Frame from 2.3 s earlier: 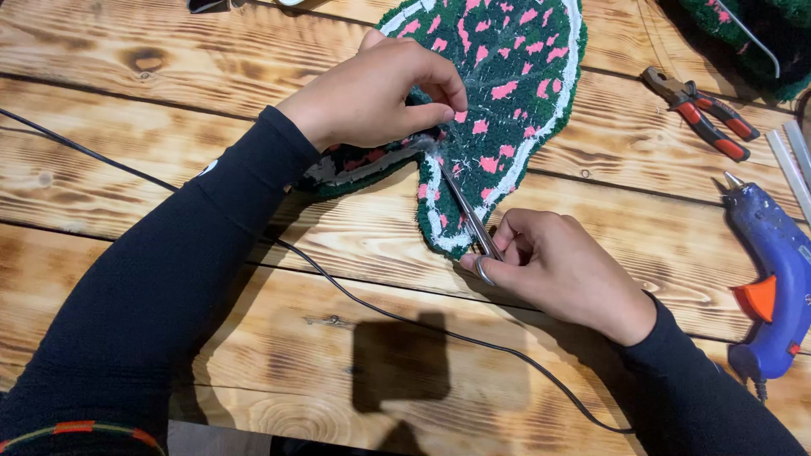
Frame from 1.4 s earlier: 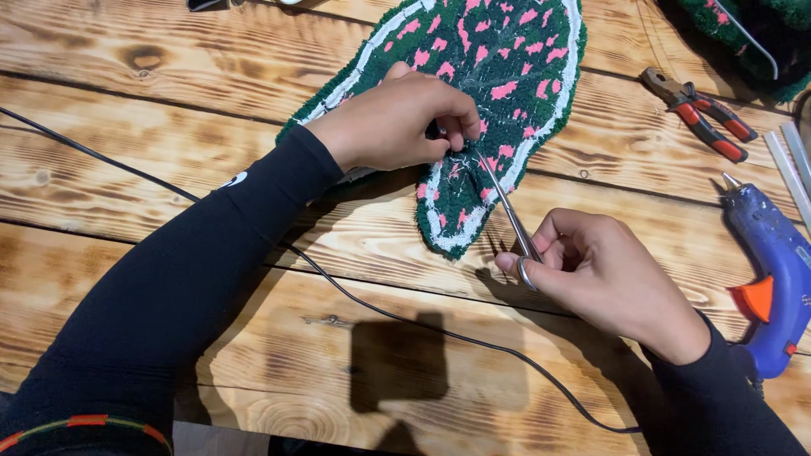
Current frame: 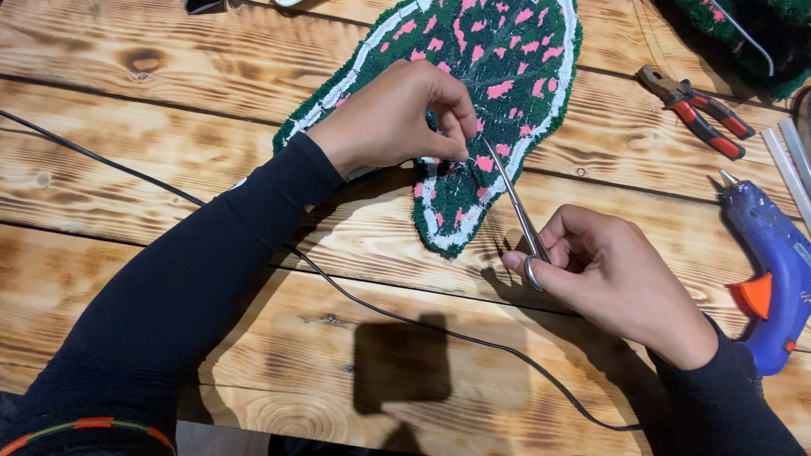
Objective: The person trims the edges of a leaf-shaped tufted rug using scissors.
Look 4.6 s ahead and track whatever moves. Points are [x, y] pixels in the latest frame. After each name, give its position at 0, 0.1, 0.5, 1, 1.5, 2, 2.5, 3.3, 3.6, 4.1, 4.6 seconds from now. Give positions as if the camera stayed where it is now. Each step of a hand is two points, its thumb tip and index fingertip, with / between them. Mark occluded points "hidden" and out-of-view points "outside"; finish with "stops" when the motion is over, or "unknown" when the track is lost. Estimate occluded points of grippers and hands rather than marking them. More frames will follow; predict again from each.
steel scissors: [521, 214] [521, 214] [520, 214] [513, 217] [471, 215] [414, 204] [400, 190] [396, 194] [398, 193] [397, 190] [392, 189]
left hand: [465, 151]/[463, 137] [476, 144]/[461, 135] [471, 140]/[444, 153] [377, 144]/[366, 148] [281, 125]/[292, 112] [319, 174]/[325, 154] [317, 159]/[309, 155] [318, 168]/[316, 164] [315, 170]/[327, 144] [317, 170]/[313, 168] [319, 167]/[312, 167]
right hand: [509, 262]/[553, 269] [513, 266]/[551, 272] [513, 266]/[551, 272] [501, 267]/[545, 271] [463, 266]/[506, 265] [431, 254]/[469, 230] [426, 232]/[445, 199] [422, 235]/[443, 206] [423, 230]/[450, 206] [424, 229]/[453, 205] [420, 226]/[443, 203]

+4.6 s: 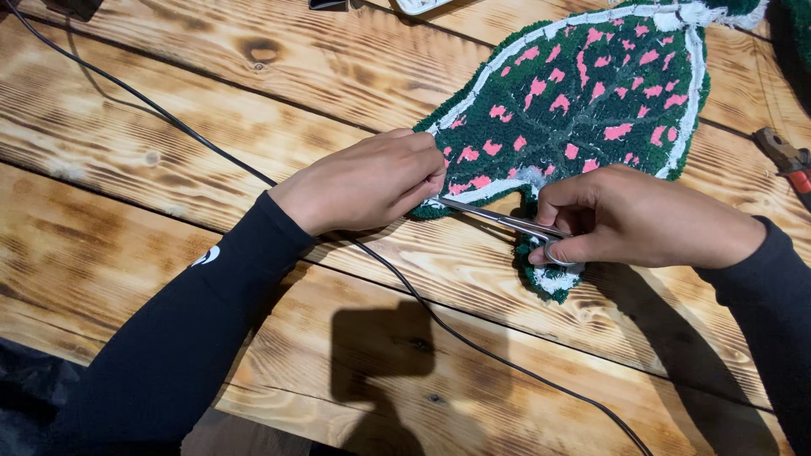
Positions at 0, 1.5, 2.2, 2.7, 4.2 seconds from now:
right hand: [529, 264]/[554, 242] [542, 254]/[560, 247] [524, 272]/[549, 251] [529, 253]/[564, 240] [545, 255]/[575, 244]

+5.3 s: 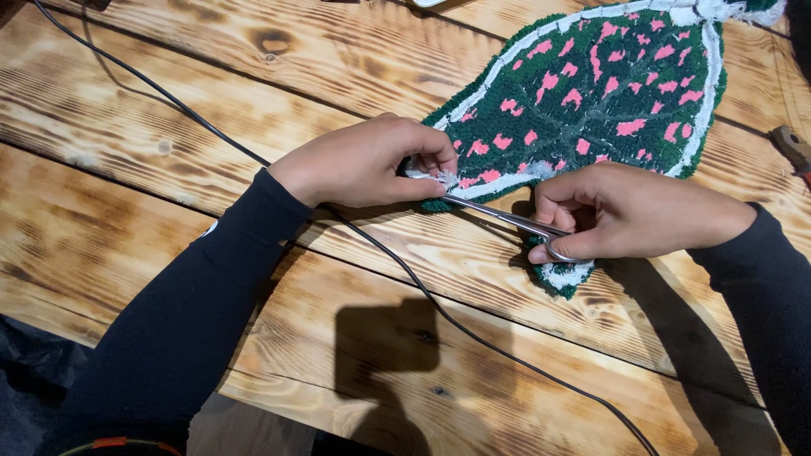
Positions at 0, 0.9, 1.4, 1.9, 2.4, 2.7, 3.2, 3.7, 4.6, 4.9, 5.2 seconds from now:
steel scissors: [509, 218] [508, 218] [507, 220] [506, 220] [509, 219] [504, 220] [514, 219] [612, 223] [699, 238] stops
tuft of white thread trimmings: [441, 179] [448, 181] [450, 180] [450, 180] [450, 180] [451, 179] [454, 170] [470, 158] [612, 204] [610, 206] [606, 203]
left hand: [441, 193]/[442, 174] [447, 185]/[445, 178] [448, 184]/[447, 178] [447, 186]/[447, 178] [447, 186]/[447, 178] [448, 185]/[447, 177] [449, 180]/[452, 169] [465, 166]/[465, 160] [620, 202]/[617, 189] [619, 200]/[610, 189] [632, 187]/[608, 189]
right hand: [543, 256]/[582, 238] [544, 249]/[572, 241] [540, 251]/[568, 240] [546, 252]/[568, 248] [547, 246]/[573, 243] [540, 252]/[561, 246] [550, 260]/[579, 253] [649, 271]/[660, 247] [732, 297]/[747, 271] [738, 294]/[740, 279] [731, 301]/[745, 279]

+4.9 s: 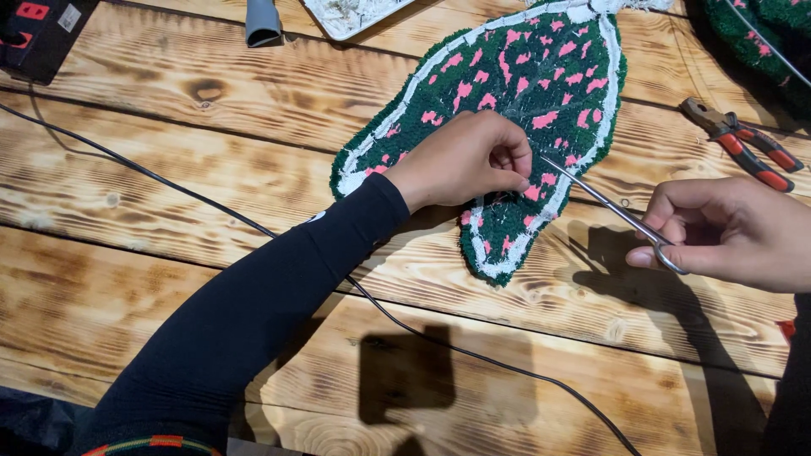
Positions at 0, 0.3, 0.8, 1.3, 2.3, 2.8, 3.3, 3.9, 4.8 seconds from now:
steel scissors: [617, 212] [618, 212] [616, 211] [607, 218] [447, 242] [439, 243] [435, 240] [463, 238] [607, 202]
left hand: [526, 186]/[517, 177] [533, 173]/[517, 177] [526, 187]/[514, 178] [489, 141]/[498, 139] [359, 219]/[351, 216] [355, 195]/[346, 189] [352, 218]/[346, 209] [362, 188]/[351, 185] [524, 188]/[516, 183]
right hand: [658, 256]/[659, 242] [654, 264]/[663, 242] [649, 263]/[661, 242] [640, 267]/[652, 247] [471, 294]/[509, 267] [460, 290]/[499, 266] [460, 287]/[497, 262] [489, 285]/[523, 259] [629, 256]/[653, 235]

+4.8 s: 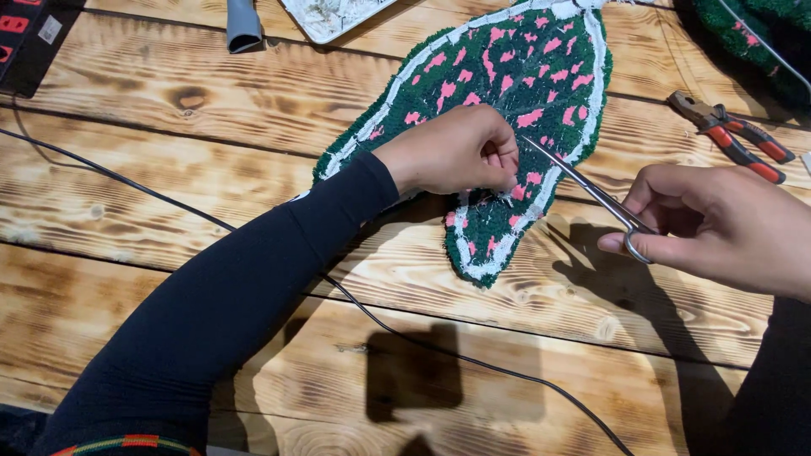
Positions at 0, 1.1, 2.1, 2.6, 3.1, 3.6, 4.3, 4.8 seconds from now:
steel scissors: [596, 194] [594, 191] [414, 250] [458, 257] [504, 280] [487, 278] [485, 280] [482, 284]
green leaf-shaped rug with pink spots and white border: [498, 103] [498, 103] [498, 103] [489, 118] [500, 121] [503, 115] stops
left hand: [511, 182]/[504, 177] [512, 180]/[485, 182] [340, 209]/[339, 201] [375, 214]/[361, 211] [408, 249]/[425, 243] [413, 253]/[404, 240] [420, 252]/[412, 246] [417, 248]/[411, 241]
right hand: [619, 248]/[642, 226] [622, 243]/[643, 225] [435, 301]/[463, 257] [482, 307]/[511, 271] [533, 334]/[579, 308] [511, 331]/[551, 299] [507, 330]/[543, 295] [495, 333]/[542, 300]

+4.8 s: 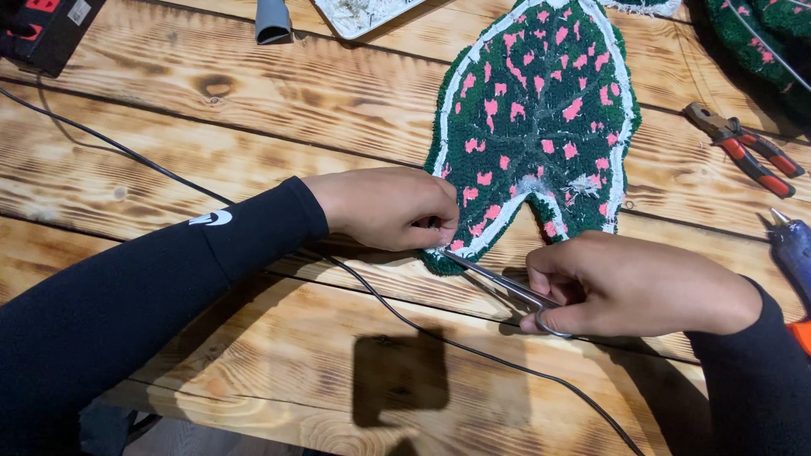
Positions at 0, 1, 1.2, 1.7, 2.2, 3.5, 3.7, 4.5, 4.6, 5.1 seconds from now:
steel scissors: [507, 285] [495, 288] [494, 288] [494, 290] [492, 291] stops
left hand: [442, 246]/[435, 239] [439, 236]/[447, 234] [436, 247]/[452, 232] [431, 240]/[436, 233] [441, 238]/[431, 229] [446, 234]/[436, 228] [426, 238]/[469, 211] [422, 247]/[436, 231] [425, 243]/[438, 227] [435, 237]/[427, 234]
right hand: [519, 334]/[567, 304] [498, 342]/[547, 311] [505, 342]/[538, 309] [501, 342]/[546, 325] [514, 345]/[535, 310] [514, 338]/[531, 307] [505, 339]/[527, 308] [491, 340]/[535, 323] [506, 340]/[530, 316] [515, 342]/[528, 313]

